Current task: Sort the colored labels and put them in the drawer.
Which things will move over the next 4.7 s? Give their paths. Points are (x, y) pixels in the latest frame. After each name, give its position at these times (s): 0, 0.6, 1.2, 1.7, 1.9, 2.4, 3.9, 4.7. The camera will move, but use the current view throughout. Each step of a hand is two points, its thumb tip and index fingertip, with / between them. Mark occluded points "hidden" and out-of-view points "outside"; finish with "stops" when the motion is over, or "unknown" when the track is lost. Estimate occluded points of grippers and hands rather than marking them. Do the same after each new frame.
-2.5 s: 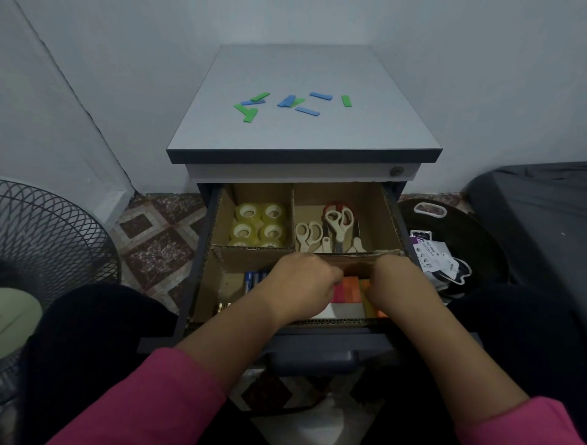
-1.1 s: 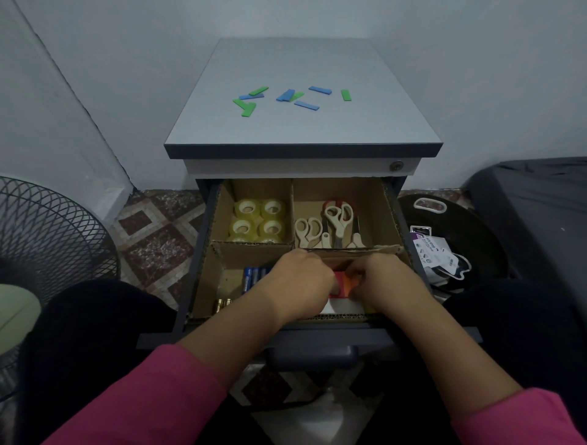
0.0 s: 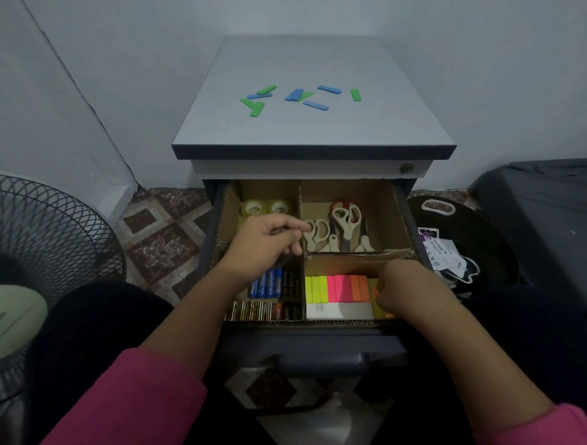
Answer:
orange label: (387, 314) (312, 304) (311, 309) stops
orange label: hidden hidden hidden hidden hidden (386, 315) (318, 311) (318, 307)
right hand: (385, 287)/(387, 298) (314, 308)/(308, 292) (311, 305)/(308, 297) (319, 309)/(319, 295) (386, 274)/(379, 276) (388, 282)/(382, 282) (326, 306)/(313, 299) (316, 312)/(304, 297)

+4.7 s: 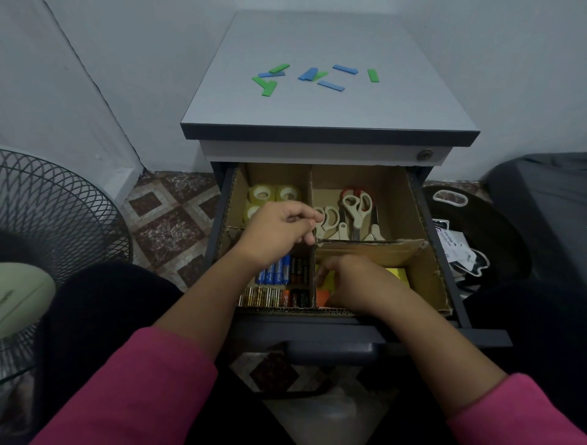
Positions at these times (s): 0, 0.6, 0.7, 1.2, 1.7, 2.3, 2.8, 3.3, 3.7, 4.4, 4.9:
small stack of blue labels: (309, 73) (309, 73) (309, 73) (309, 73) (309, 73) (309, 73) (309, 73) (306, 74) (303, 71) (321, 89) (316, 90)
blue label: (346, 69) (346, 69) (346, 69) (346, 69) (346, 69) (346, 69) (346, 69) (343, 65) (336, 69) (340, 88) (346, 86)
left hand: (310, 221)/(322, 218) (310, 220)/(323, 217) (310, 221)/(322, 218) (313, 221)/(326, 219) (324, 203)/(340, 195) (300, 97)/(307, 84) (305, 64)/(300, 79) (290, 69)/(290, 84) (294, 74)/(291, 81) (307, 61)/(318, 66) (264, 80)/(259, 82)
right hand: (325, 300)/(313, 284) (327, 299)/(322, 289) (327, 299)/(322, 290) (326, 294)/(324, 286) (335, 223)/(334, 230) (345, 100)/(346, 100) (337, 77)/(336, 80) (361, 64)/(351, 69) (357, 58)/(353, 58) (355, 76)/(351, 76) (369, 65)/(356, 63)

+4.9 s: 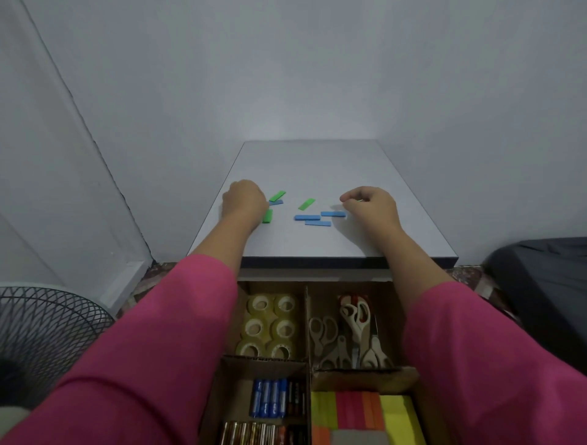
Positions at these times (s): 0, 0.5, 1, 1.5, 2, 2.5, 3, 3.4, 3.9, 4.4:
blue label: (275, 203) (292, 200) (311, 211) (302, 197) (306, 199) (336, 268) (329, 315) (347, 335) hidden hidden
small stack of blue labels: (307, 217) (307, 217) (311, 217) (303, 202) (307, 203) (338, 271) (330, 317) (349, 336) hidden hidden
blue label: (333, 214) (333, 214) (328, 212) (312, 222) (318, 220) (359, 321) (392, 417) (399, 429) stops
blue label: (318, 223) (318, 223) (318, 223) (313, 225) (319, 223) (360, 322) (393, 419) (407, 438) stops
left hand: (264, 205)/(260, 206) (282, 202)/(285, 197) (305, 214)/(301, 213) (295, 199)/(294, 192) (296, 199)/(300, 196) (326, 270)/(331, 262) (322, 319)/(326, 312) (340, 334)/(345, 326) (400, 415)/(416, 411) (387, 404)/(394, 402)
right hand: (351, 199)/(340, 197) (350, 201)/(338, 199) (341, 209)/(334, 210) (317, 220)/(315, 216) (326, 219)/(321, 216) (367, 314)/(363, 316) (398, 411)/(404, 416) (417, 406)/(418, 402) (437, 381)/(431, 392) (419, 408)/(416, 402)

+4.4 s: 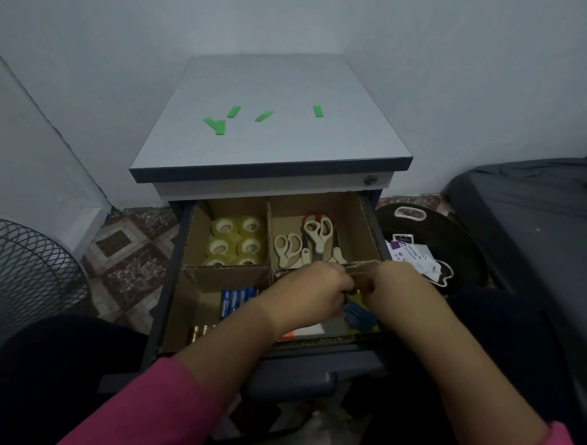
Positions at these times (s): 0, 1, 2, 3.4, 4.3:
left hand: (343, 292)/(349, 291) (296, 272)/(306, 267) stops
right hand: (371, 294)/(370, 290) (354, 292)/(355, 295) (296, 328)/(292, 320) (297, 321)/(293, 306) (350, 300)/(346, 303)

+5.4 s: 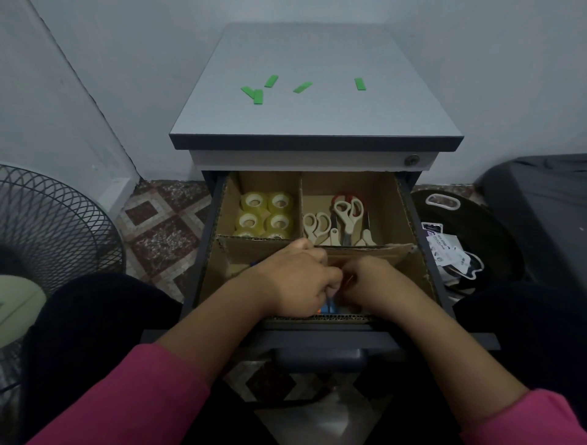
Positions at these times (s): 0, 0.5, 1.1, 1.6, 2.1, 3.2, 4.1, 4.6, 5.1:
left hand: (329, 285)/(337, 292) (332, 282)/(338, 288) (332, 282)/(338, 289) (328, 274)/(336, 279) (330, 283)/(337, 287) stops
right hand: (336, 299)/(338, 296) (327, 299)/(329, 287) (325, 297)/(328, 284) (368, 279)/(365, 281) (386, 284)/(375, 281) (341, 303)/(340, 289) (342, 293)/(342, 285) (353, 281)/(343, 280) (337, 302)/(334, 283)

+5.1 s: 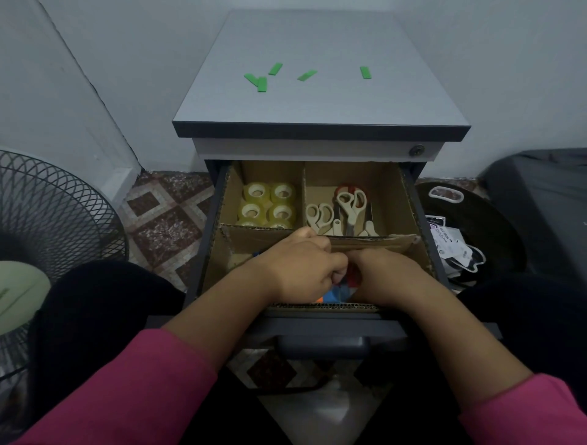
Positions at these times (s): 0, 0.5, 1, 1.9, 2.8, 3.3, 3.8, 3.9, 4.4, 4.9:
left hand: (332, 273)/(338, 280) (335, 271)/(340, 275) (331, 273)/(338, 279) (333, 276)/(341, 281) (332, 276)/(339, 284) (326, 257)/(337, 265) (328, 262)/(337, 270) (329, 264)/(344, 272) (333, 271)/(350, 276) (331, 272)/(350, 278)
right hand: (339, 292)/(336, 273) (347, 287)/(349, 283) (342, 283)/(344, 272) (335, 290)/(336, 275) (337, 293)/(340, 277) (370, 284)/(366, 276) (386, 278)/(373, 275) (380, 273)/(370, 274) (381, 277)/(372, 276) (381, 282)/(375, 279)

